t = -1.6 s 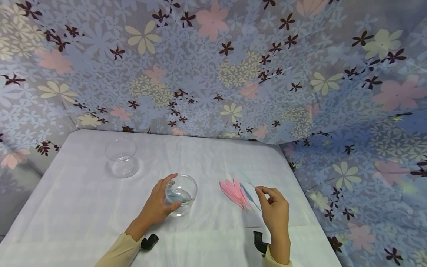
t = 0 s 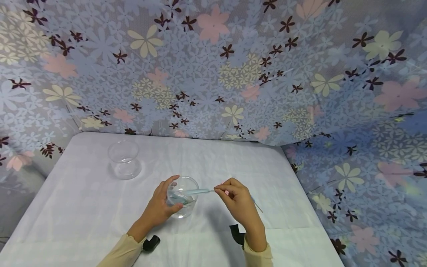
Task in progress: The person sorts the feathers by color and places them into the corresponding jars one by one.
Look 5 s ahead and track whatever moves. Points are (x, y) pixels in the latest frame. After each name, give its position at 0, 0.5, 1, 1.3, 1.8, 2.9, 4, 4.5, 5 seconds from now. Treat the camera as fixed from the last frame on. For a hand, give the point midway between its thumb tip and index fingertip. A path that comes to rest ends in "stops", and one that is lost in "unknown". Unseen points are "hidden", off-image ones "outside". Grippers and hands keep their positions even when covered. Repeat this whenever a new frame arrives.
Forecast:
pale blue feather: (197, 191) (184, 196) (177, 198) (177, 198) (177, 197) hidden hidden hidden hidden
teal blue feather: (256, 204) (256, 204) (256, 204) (256, 204) (256, 204) (256, 204) (253, 194) (254, 178) (242, 174)
right hand: (220, 190) (204, 192) (192, 196) (190, 197) (188, 195) (265, 200) (267, 206) (264, 191) (257, 185)

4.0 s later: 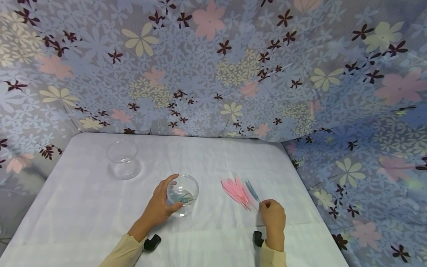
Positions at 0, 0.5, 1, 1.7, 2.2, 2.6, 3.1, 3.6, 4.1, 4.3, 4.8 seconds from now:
clear jar with blue feathers: (182, 195) (182, 195) (182, 195) (182, 195) (182, 195) (182, 195) (182, 195) (182, 195) (182, 195) (182, 195) (181, 180)
teal blue feather: (253, 192) (253, 177) (240, 172) (218, 177) (200, 190) (186, 197) (179, 198) (178, 198) (178, 198) (179, 198) (178, 183)
left hand: (187, 189) (188, 189) (187, 189) (187, 189) (188, 189) (188, 189) (188, 189) (188, 189) (188, 189) (188, 189) (187, 174)
right hand: (268, 203) (264, 189) (257, 183) (239, 184) (222, 191) (208, 194) (195, 195) (190, 193) (190, 191) (197, 185) (219, 187)

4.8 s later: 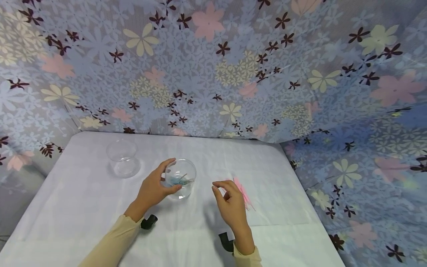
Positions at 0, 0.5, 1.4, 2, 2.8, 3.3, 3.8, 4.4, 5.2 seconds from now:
clear jar with blue feathers: (179, 179) (176, 163) stops
clear round jar: (123, 158) (123, 158) (123, 158) (123, 158) (147, 189) (180, 213) (186, 215) stops
teal blue feather: (177, 182) (174, 165) stops
pink feather: hidden hidden hidden hidden hidden hidden hidden (253, 189) (235, 181)
left hand: (185, 172) (181, 154) (153, 170) (123, 147) (152, 180) (189, 206) (194, 212) stops
right hand: (217, 185) (227, 188) (251, 192) (261, 205) (255, 201) (255, 203) (256, 204) (261, 199) (246, 185)

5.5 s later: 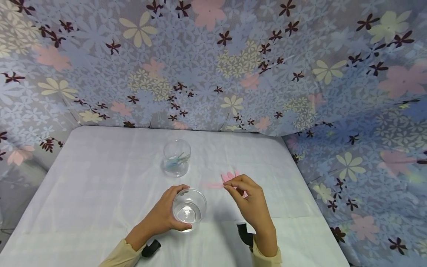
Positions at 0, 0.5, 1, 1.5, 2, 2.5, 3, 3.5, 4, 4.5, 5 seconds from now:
pink feather: (212, 185) (192, 199) (180, 206) (180, 209) (186, 216) stops
pink feather: hidden hidden hidden hidden hidden hidden hidden hidden (237, 185) (250, 185) (238, 178)
right hand: (231, 187) (208, 200) (191, 204) (188, 203) (194, 198) (251, 191) (251, 194) (250, 196) (253, 197) (260, 193) (254, 184)

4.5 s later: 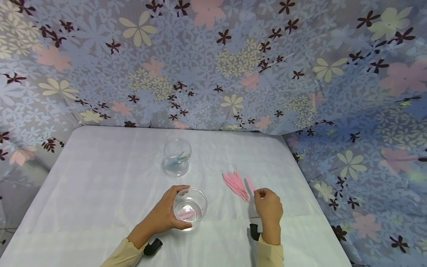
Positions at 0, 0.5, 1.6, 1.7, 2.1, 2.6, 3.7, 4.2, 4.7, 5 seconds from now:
pink feather: (250, 184) (238, 176) (214, 191) (212, 194) (197, 199) (184, 203) (183, 212) (187, 213) stops
right hand: (261, 192) (254, 183) (234, 193) (231, 194) (215, 199) (198, 202) (190, 209) (228, 189) (255, 192) (255, 195)

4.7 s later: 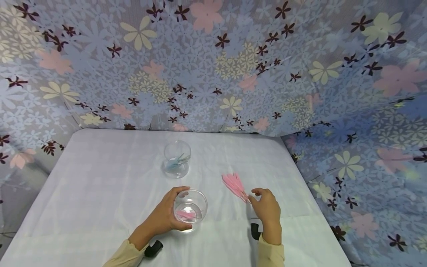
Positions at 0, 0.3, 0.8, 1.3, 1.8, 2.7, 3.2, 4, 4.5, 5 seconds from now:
pink feather: hidden hidden (237, 185) (236, 185) (238, 183) (227, 178) (204, 193) (191, 203) (184, 208) (184, 211)
right hand: (255, 193) (255, 196) (252, 198) (252, 197) (257, 192) (251, 185) (236, 196) (213, 203) (199, 205) (197, 206)

